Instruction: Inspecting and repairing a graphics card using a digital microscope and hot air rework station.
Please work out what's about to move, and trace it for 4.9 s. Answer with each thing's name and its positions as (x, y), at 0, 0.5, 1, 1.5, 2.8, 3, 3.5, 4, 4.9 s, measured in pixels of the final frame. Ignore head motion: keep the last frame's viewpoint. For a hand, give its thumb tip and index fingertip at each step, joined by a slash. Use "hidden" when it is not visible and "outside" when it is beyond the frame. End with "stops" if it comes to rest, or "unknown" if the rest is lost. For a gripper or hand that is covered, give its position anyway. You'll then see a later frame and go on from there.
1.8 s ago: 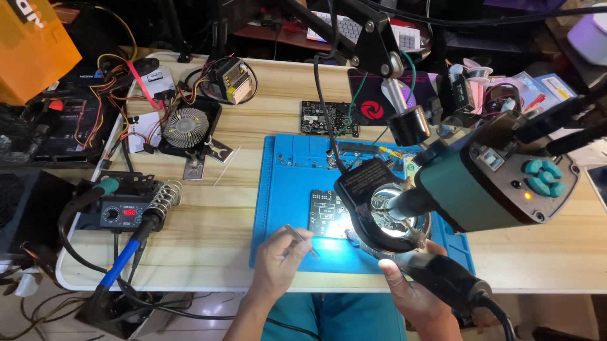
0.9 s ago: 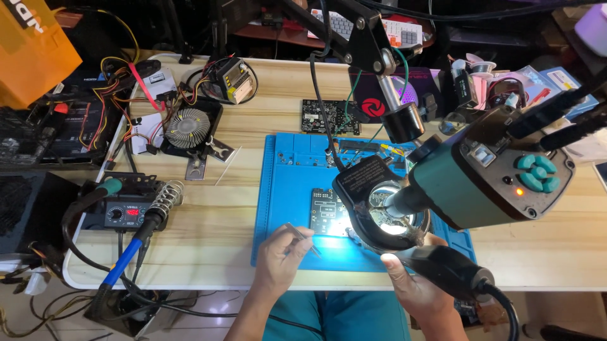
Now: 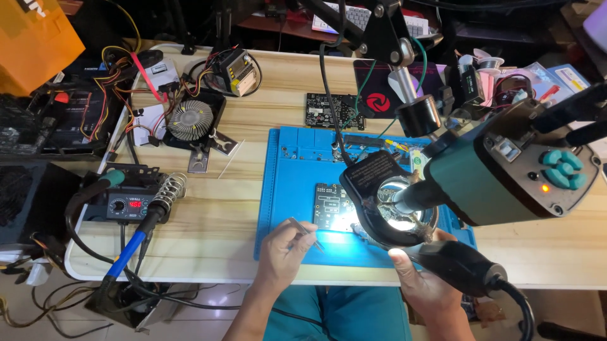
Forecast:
metal tweezers: (306, 233) (305, 233) (299, 228) (299, 228) (295, 201) (311, 166) (308, 160) (306, 155) (306, 155)
black hot air gun: (444, 261) (447, 262) (445, 262) (450, 263) (458, 285) (457, 293) (467, 310) (470, 327) (488, 323)
long graphics card: (362, 209) (362, 209) (362, 209) (362, 209) (362, 209) (362, 209) (362, 209) (362, 209) (336, 221)
left hand: (312, 236)/(317, 228) (311, 235)/(316, 229) (305, 227)/(308, 226) (308, 229)/(310, 226) (298, 207)/(298, 217) (303, 170)/(299, 174) (318, 151)/(318, 158) (365, 159)/(373, 164) (317, 187)/(317, 189)
right hand: (398, 257)/(433, 232) (399, 257)/(433, 233) (395, 256)/(430, 233) (387, 252)/(436, 229) (414, 275)/(435, 252) (413, 282)/(428, 260) (425, 297)/(445, 276) (437, 325)/(456, 299) (455, 320)/(476, 294)

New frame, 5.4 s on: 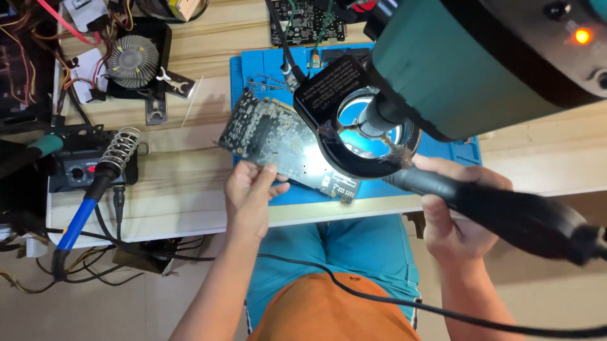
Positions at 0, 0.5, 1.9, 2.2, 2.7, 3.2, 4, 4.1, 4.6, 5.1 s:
black hot air gun: (484, 207) (467, 173) (459, 158) (455, 159) (450, 158) (453, 157) (445, 171) (442, 170) (449, 173) (453, 173)
long graphics card: (287, 149) (296, 154) (300, 163) stops
left hand: (272, 165)/(267, 170) (282, 177)/(278, 178) (233, 172)/(243, 138) (232, 173)/(242, 140) (234, 173)/(243, 139) (233, 172)/(244, 140) (233, 180)/(244, 149) (232, 180)/(245, 150) (231, 180)/(245, 151) (243, 186)/(245, 150)
right hand: (430, 200)/(451, 173) (414, 175)/(439, 157) (413, 158)/(418, 157) (410, 161)/(414, 157) (405, 161)/(412, 153) (406, 160)/(411, 152) (390, 172)/(401, 177) (390, 171)/(389, 163) (395, 174)/(412, 174) (398, 175)/(415, 179)

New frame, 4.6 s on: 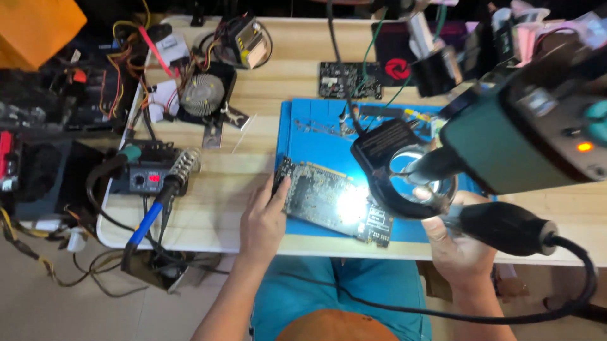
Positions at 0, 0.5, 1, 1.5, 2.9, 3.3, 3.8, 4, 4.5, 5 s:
metal tweezers: (320, 130) (320, 130) (320, 130) (320, 130) hidden hidden (264, 137) stops
black hot air gun: (480, 222) (484, 222) (481, 217) (485, 224) (482, 223) (482, 220) (490, 211) (486, 214) stops
left hand: (269, 204)/(288, 180) (279, 211)/(288, 179) (309, 222)/(291, 180) (315, 221)/(293, 180) (318, 130)/(329, 130) (314, 117)/(316, 108) (271, 136)/(267, 130) (274, 140)/(273, 133) stops
right hand: (430, 216)/(444, 219) (433, 218)/(447, 224) (428, 212)/(441, 221) (427, 216)/(443, 223) (432, 219)/(438, 214) (432, 214)/(441, 222) (429, 206)/(446, 212) (427, 207)/(450, 219) (425, 200)/(447, 218) (423, 205)/(442, 219)

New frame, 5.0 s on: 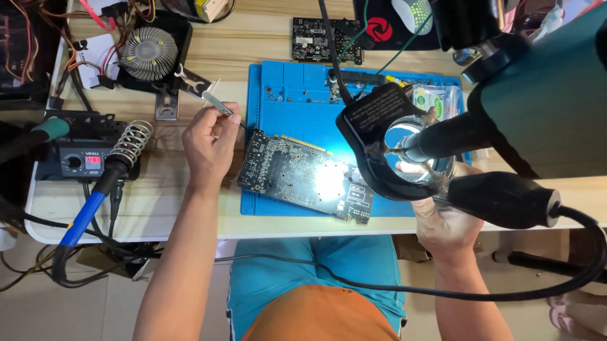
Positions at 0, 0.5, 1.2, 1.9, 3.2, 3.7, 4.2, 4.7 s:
black hot air gun: (474, 195) (473, 202) (468, 194) (465, 198) (468, 201) stops
right hand: (410, 185)/(428, 199) (418, 190)/(430, 196) (420, 194)/(441, 152) (417, 196)/(438, 153) (408, 197)/(424, 189) (405, 202)/(427, 187) (411, 205)/(436, 184) (413, 202)/(427, 182)

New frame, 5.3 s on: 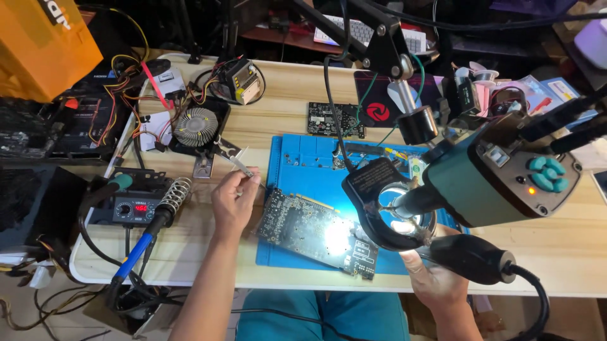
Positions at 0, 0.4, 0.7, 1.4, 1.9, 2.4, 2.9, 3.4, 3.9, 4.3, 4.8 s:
right hand: (406, 249)/(411, 248) (409, 251)/(428, 264) (409, 251)/(430, 264) (408, 249)/(432, 264) (408, 249)/(428, 261) (408, 248)/(435, 265) (408, 248)/(433, 262) (408, 249)/(427, 263) stops

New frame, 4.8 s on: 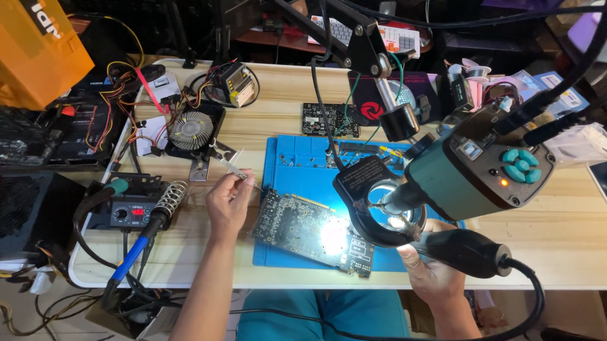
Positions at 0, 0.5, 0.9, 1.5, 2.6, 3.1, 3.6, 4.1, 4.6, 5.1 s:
right hand: (403, 245)/(422, 257) (403, 244)/(417, 250) (404, 242)/(421, 254) (400, 245)/(402, 226) (402, 243)/(407, 246) (402, 244)/(406, 244) (407, 241)/(428, 254) (407, 240)/(422, 257) stops

